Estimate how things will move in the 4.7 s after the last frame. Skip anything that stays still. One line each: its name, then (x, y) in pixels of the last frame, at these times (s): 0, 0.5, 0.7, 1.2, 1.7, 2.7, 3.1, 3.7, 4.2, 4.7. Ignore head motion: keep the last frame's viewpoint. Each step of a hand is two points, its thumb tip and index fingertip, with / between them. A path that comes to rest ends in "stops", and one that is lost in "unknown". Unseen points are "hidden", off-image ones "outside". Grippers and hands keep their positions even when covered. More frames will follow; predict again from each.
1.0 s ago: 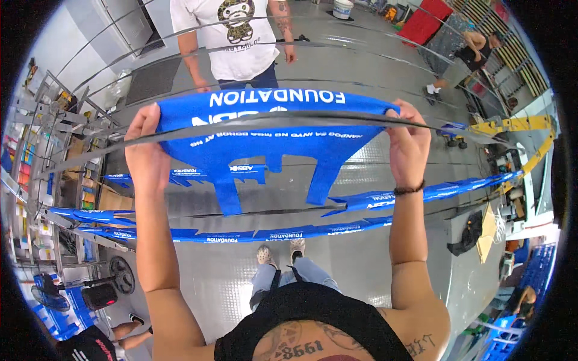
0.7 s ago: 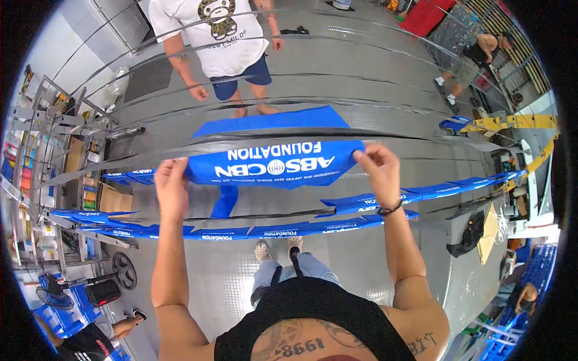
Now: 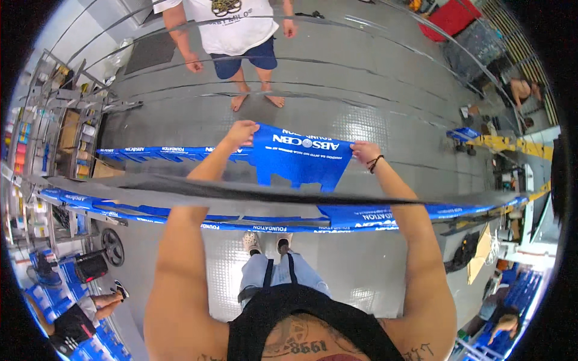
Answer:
blue printed tote bag: (366, 217) (366, 217) (366, 217) (366, 217) (376, 220) (415, 225) (470, 182) (392, 169) (371, 154) (404, 171)
left hand: (260, 127)/(259, 129) (260, 134)/(260, 136) (260, 131)/(259, 132) (236, 158)/(234, 150) (333, 234)/(326, 224) (336, 198)/(335, 200) (411, 149)/(410, 143) (356, 147)/(350, 150) (339, 144)/(335, 147) (415, 228)/(408, 219)
right hand: (350, 148)/(353, 147) (335, 151)/(342, 154) (337, 148)/(340, 149) (389, 161)/(387, 158) (413, 239)/(415, 235) (466, 207)/(461, 205) (501, 183)/(497, 180) (426, 156)/(424, 156) (400, 153)/(399, 153) (471, 199)/(469, 199)

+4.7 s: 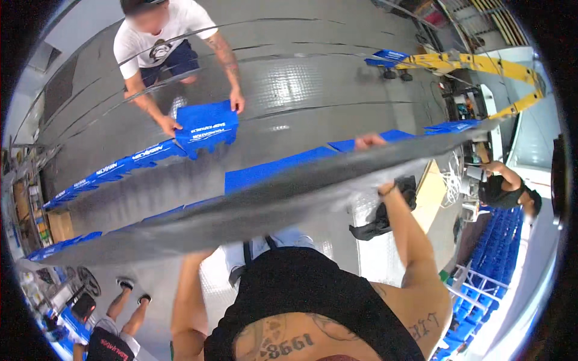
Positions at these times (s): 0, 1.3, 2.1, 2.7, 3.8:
blue printed tote bag: (275, 169) (257, 153) (274, 118) (344, 124) (344, 124)
blue printed tote bag: (370, 142) (370, 142) (370, 142) (370, 142) (424, 130)
left hand: (223, 216)/(216, 203) (88, 110)/(91, 88) (221, 134)/(222, 130) (309, 160)/(305, 162) (394, 144)/(380, 158)
right hand: (351, 143)/(351, 143) (425, 77)/(419, 80) (310, 113)/(311, 115) (404, 110)/(404, 107) (476, 108)/(472, 105)

